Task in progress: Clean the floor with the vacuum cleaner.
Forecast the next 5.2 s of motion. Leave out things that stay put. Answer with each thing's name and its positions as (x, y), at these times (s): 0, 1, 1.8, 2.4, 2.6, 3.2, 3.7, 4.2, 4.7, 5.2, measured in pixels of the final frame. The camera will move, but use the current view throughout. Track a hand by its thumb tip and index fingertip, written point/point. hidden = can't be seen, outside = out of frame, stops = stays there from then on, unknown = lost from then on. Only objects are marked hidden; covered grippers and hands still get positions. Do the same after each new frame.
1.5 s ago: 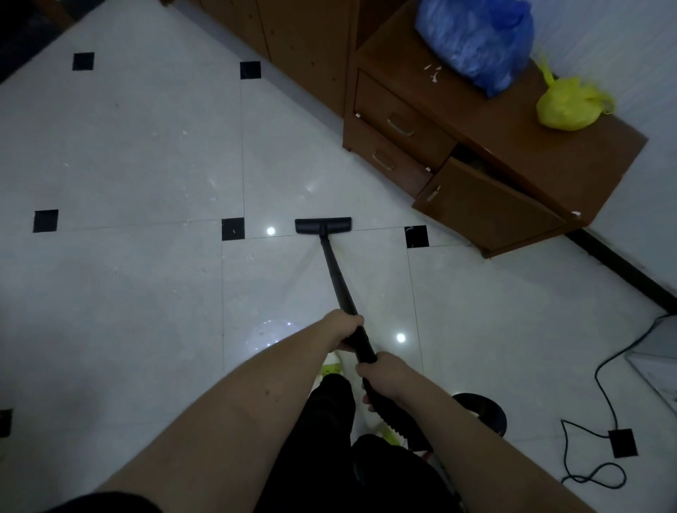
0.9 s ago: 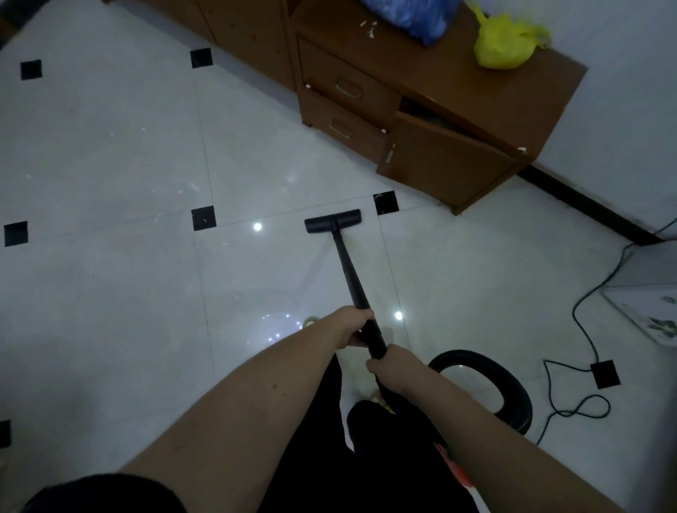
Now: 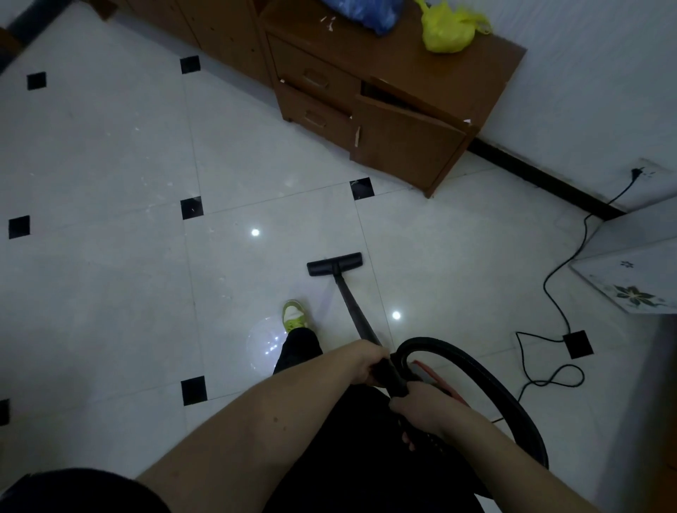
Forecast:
vacuum cleaner with black wand and hose: (359, 319) (222, 321) (173, 340) (229, 317) (271, 305) (298, 275) (273, 232) (251, 184) (257, 186) (268, 193)
left hand: (387, 359)/(389, 362) (271, 339)/(274, 342) (224, 356)/(225, 355) (276, 338)/(277, 340) (318, 335)/(318, 337) (337, 303)/(336, 307) (305, 264)/(306, 271) (279, 217)/(282, 225) (292, 221)/(293, 227) (306, 217)/(307, 226)
right hand: (396, 405)/(394, 416) (263, 375)/(261, 385) (210, 398)/(211, 407) (268, 379)/(273, 385) (315, 381)/(324, 386) (340, 333)/(341, 339) (291, 284)/(293, 290) (256, 223)/(258, 233) (272, 227)/(273, 233) (302, 227)/(302, 234)

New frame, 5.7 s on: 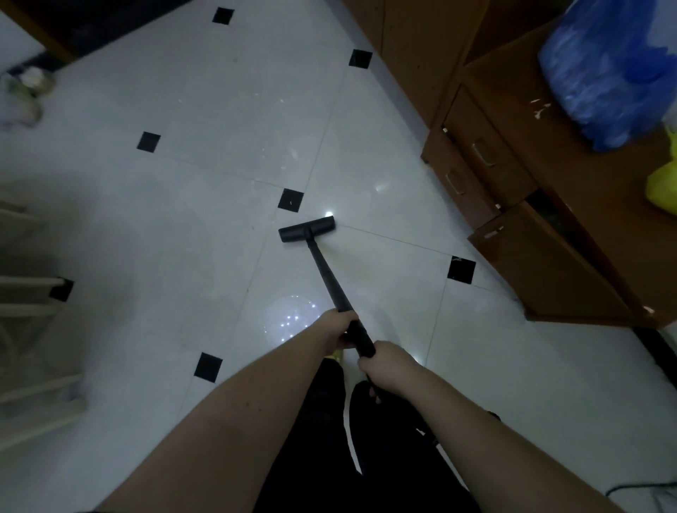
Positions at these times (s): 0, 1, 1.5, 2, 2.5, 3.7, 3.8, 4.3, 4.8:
vacuum cleaner with black wand and hose: (335, 292) (349, 327) (298, 321) (224, 334) (174, 320) (161, 352) (162, 353) (132, 375) (61, 407)
left hand: (357, 320)/(358, 322) (379, 352)/(378, 354) (325, 343)/(328, 346) (266, 352)/(269, 353) (215, 330)/(219, 332) (203, 352)/(204, 359) (209, 354)/(210, 361) (183, 368)/(183, 375) (116, 401)/(118, 405)
right hand: (364, 359)/(364, 363) (388, 404)/(388, 408) (321, 391)/(325, 386) (252, 405)/(252, 412) (192, 374)/(204, 378) (191, 383)/(206, 383) (195, 384)/(210, 385) (171, 395)/(183, 395) (88, 439)/(95, 442)

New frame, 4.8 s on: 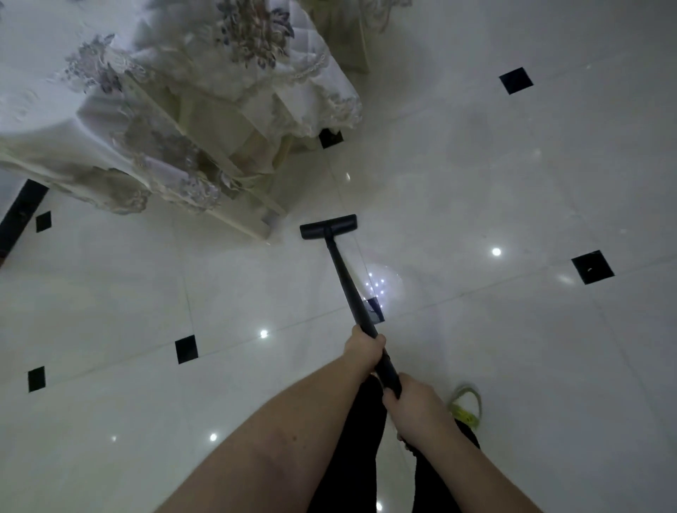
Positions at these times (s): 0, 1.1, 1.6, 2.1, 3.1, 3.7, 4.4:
vacuum cleaner with black wand and hose: (354, 299) (355, 261) (461, 318) (505, 342) (515, 378) (573, 353) (657, 415)
left hand: (381, 335)/(368, 331) (374, 291)/(361, 280) (465, 377)/(449, 351) (501, 383)/(485, 359) (496, 420)/(486, 400) (548, 377)/(536, 361) (617, 462)/(589, 439)
right hand: (387, 385)/(386, 392) (374, 330)/(378, 326) (465, 445)/(480, 424) (478, 424)/(473, 436) (476, 493)/(482, 473) (533, 413)/(521, 419) outside

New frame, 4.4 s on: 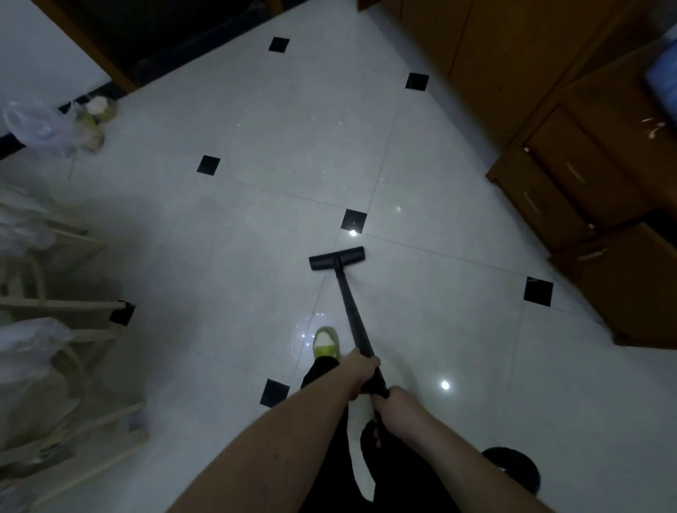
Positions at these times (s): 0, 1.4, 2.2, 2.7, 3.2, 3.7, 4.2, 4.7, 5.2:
vacuum cleaner with black wand and hose: (355, 323) (341, 262) (368, 264) (367, 260) (360, 262) (355, 252) (354, 249) (379, 239) (364, 237)
left hand: (377, 360)/(369, 358) (360, 296)/(357, 301) (388, 294)/(385, 299) (387, 292)/(387, 296) (384, 297)/(381, 295) (383, 287)/(379, 285) (382, 285)/(376, 282) (400, 271)/(394, 271) (397, 270)/(396, 276)
right hand: (377, 391)/(373, 411) (344, 319)/(346, 327) (375, 326)/(378, 333) (380, 322)/(381, 327) (379, 329)/(376, 337) (367, 316)/(369, 322) (366, 312)/(365, 312) (381, 295)/(380, 300) (398, 284)/(397, 294)

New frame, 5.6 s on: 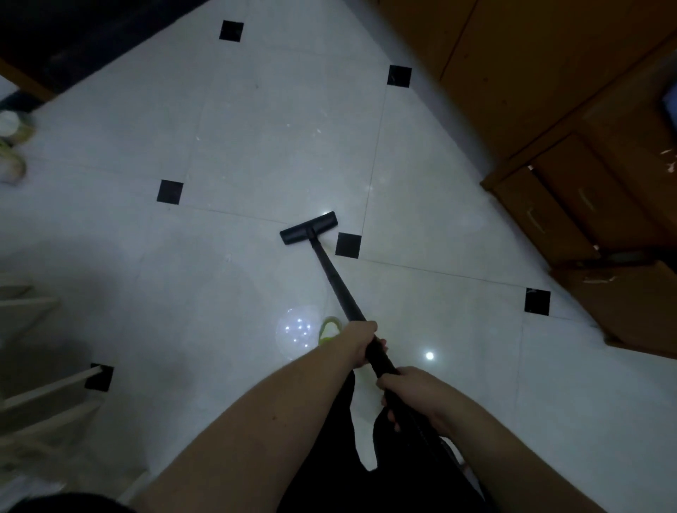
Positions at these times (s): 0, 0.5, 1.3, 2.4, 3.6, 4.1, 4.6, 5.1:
vacuum cleaner with black wand and hose: (345, 298) (338, 282) (383, 302) (363, 252) (447, 262) (462, 294) (443, 272) (399, 285)
left hand: (377, 330)/(375, 334) (365, 317)/(363, 324) (399, 331)/(396, 332) (389, 289)/(373, 290) (461, 296)/(447, 295) (474, 334)/(461, 334) (449, 303)/(438, 307) (428, 317)/(411, 321)
right hand: (380, 384)/(377, 388) (353, 373)/(352, 380) (397, 386)/(392, 397) (387, 332)/(390, 344) (471, 340)/(467, 348) (493, 385)/(489, 394) (459, 342)/(452, 353) (444, 365)/(442, 375)

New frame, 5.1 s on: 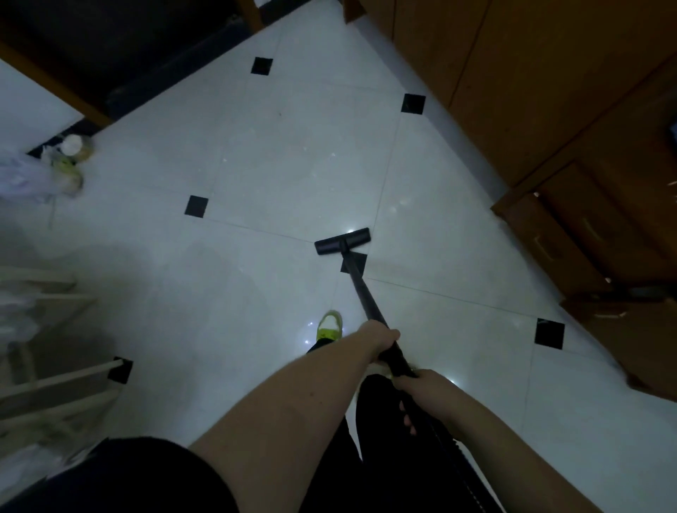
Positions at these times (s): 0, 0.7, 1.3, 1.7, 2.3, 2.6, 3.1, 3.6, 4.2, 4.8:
vacuum cleaner with black wand and hose: (368, 303) (295, 256) (289, 218) (316, 203) (351, 182) (351, 173) (359, 187) (320, 162) (277, 103) (288, 123)
left hand: (398, 337)/(385, 340) (326, 296)/(320, 299) (315, 250)/(311, 255) (345, 238)/(337, 246) (375, 220)/(364, 227) (372, 208)/(362, 216) (385, 226)/(373, 236) (348, 199)/(341, 206) (300, 138)/(293, 150) (313, 161)/(308, 170)
right hand: (395, 382)/(395, 393) (301, 323)/(305, 332) (287, 266)/(285, 281) (323, 250)/(324, 265) (366, 227)/(365, 241) (359, 214)/(360, 227) (374, 234)/(373, 247) (332, 203)/(332, 213) (269, 129)/(268, 140) (281, 151)/(281, 161)

